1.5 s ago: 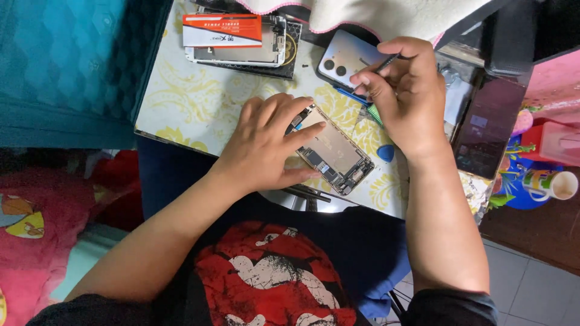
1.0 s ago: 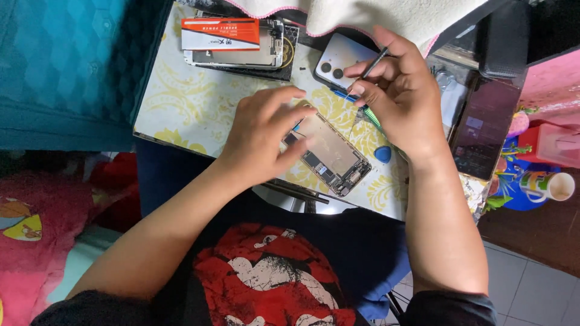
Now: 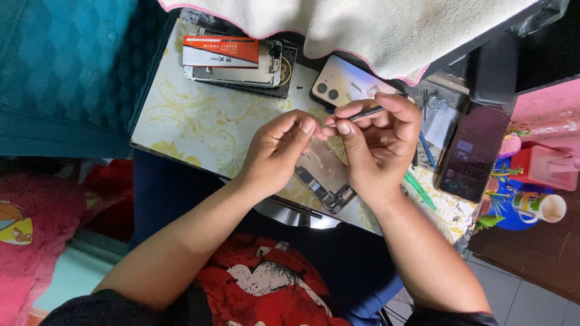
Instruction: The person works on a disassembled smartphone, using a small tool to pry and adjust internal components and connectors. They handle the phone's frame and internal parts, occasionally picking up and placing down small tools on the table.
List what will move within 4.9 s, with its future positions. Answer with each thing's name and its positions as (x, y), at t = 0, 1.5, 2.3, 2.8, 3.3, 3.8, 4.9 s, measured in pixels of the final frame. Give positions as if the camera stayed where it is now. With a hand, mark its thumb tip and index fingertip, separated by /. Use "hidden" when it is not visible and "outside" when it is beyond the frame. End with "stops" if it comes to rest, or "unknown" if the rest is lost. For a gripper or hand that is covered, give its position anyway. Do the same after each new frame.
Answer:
small black precision screwdriver: (359, 116) (350, 114) (298, 122) (298, 121) (298, 121) (296, 122) hidden
left hand: (309, 125)/(319, 135) (273, 119)/(290, 122) (293, 178)/(280, 142) (291, 178)/(278, 142) (290, 179)/(278, 141) (289, 180)/(275, 142) (288, 181)/(277, 138)
right hand: (345, 124)/(378, 104) (337, 122)/(365, 103) (299, 127)/(298, 111) (299, 128)/(299, 110) (299, 127)/(298, 111) (298, 129)/(297, 113) (280, 130)/(295, 125)

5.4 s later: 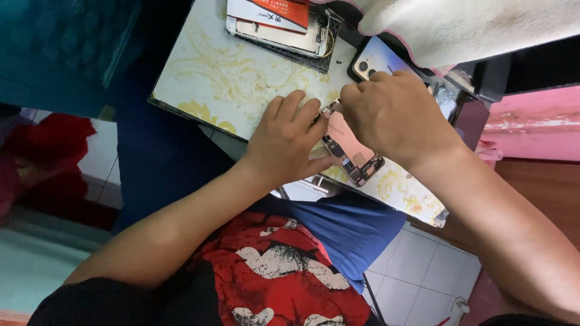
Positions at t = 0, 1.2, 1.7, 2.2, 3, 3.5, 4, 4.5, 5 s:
left hand: (345, 159)/(327, 114) (340, 160)/(325, 121) (341, 161)/(323, 122) (340, 161)/(324, 123) (342, 162)/(324, 116) (341, 161)/(324, 114) (335, 158)/(323, 114) (330, 163)/(322, 117) (328, 165)/(320, 117)
right hand: (353, 103)/(367, 116) (346, 102)/(355, 112) (347, 105)/(365, 114) (352, 100)/(363, 113) (340, 102)/(368, 115) (336, 98)/(367, 114) (341, 102)/(363, 107) (351, 102)/(366, 102) (331, 102)/(361, 103)

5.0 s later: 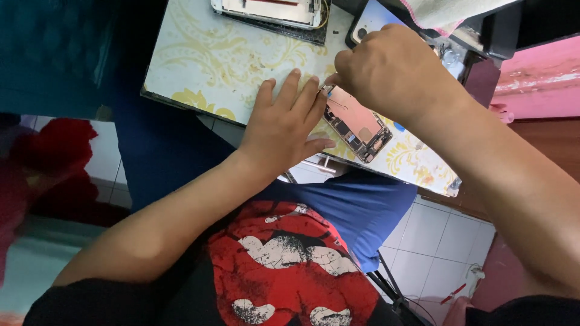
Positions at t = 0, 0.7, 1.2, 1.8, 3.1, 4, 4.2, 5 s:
small black precision screwdriver: hidden hidden (409, 57) (414, 70) hidden (414, 73) (391, 77) (452, 74)
left hand: (334, 143)/(321, 93) (337, 142)/(318, 96) (339, 137)/(327, 95) (349, 131)/(333, 88) (348, 131)/(337, 87) (348, 132)/(331, 94) (348, 127)/(336, 92) (378, 134)/(376, 91)
right hand: (331, 76)/(364, 74) (341, 76)/(369, 85) (399, 64)/(401, 64) (418, 68)/(405, 82) (353, 89)/(348, 89) (414, 67)/(395, 71) (391, 72)/(380, 75) (451, 68)/(430, 63)

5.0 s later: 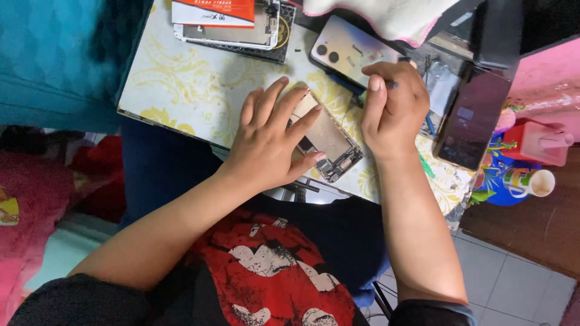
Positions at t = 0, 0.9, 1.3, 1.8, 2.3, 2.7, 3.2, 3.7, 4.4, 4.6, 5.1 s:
small black precision screwdriver: (390, 86) (367, 76) (352, 85) (348, 85) (347, 86) (346, 83) (345, 78) (306, 85) stops
left hand: (325, 152)/(318, 107) (311, 97)/(316, 94) (302, 91)/(312, 101) (301, 88)/(309, 102) (300, 88)/(309, 100) (293, 84)/(310, 95) (288, 113)/(282, 102) (289, 162)/(282, 109) (292, 155)/(286, 106) stops
right hand: (380, 79)/(369, 75) (354, 89)/(390, 62) (336, 97)/(377, 66) (337, 94)/(376, 66) (335, 93)/(371, 70) (338, 91)/(374, 68) (335, 86)/(368, 62) (301, 94)/(316, 70) (298, 94)/(310, 72) stops

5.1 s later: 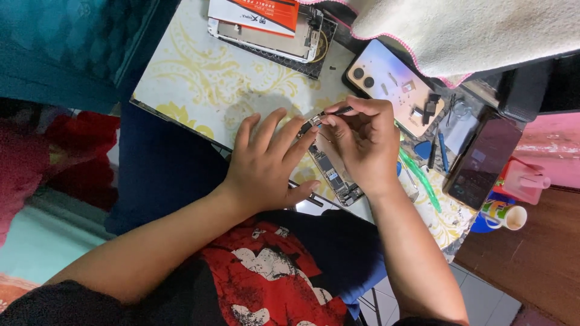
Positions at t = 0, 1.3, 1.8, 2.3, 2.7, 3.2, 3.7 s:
small black precision screwdriver: (341, 111) (356, 111) (354, 113) (347, 116) (351, 115) (347, 120) (346, 120)
left hand: (318, 181)/(317, 129) (320, 127)/(323, 114) (318, 121)/(322, 118) (322, 122)/(325, 120) (321, 122)/(323, 121) (316, 123)/(318, 122) (318, 126)/(313, 123)
right hand: (332, 118)/(349, 99) (350, 118)/(373, 100) (346, 119)/(370, 101) (343, 123)/(361, 102) (343, 123)/(364, 101) (341, 127)/(365, 107) (341, 129)/(362, 115)

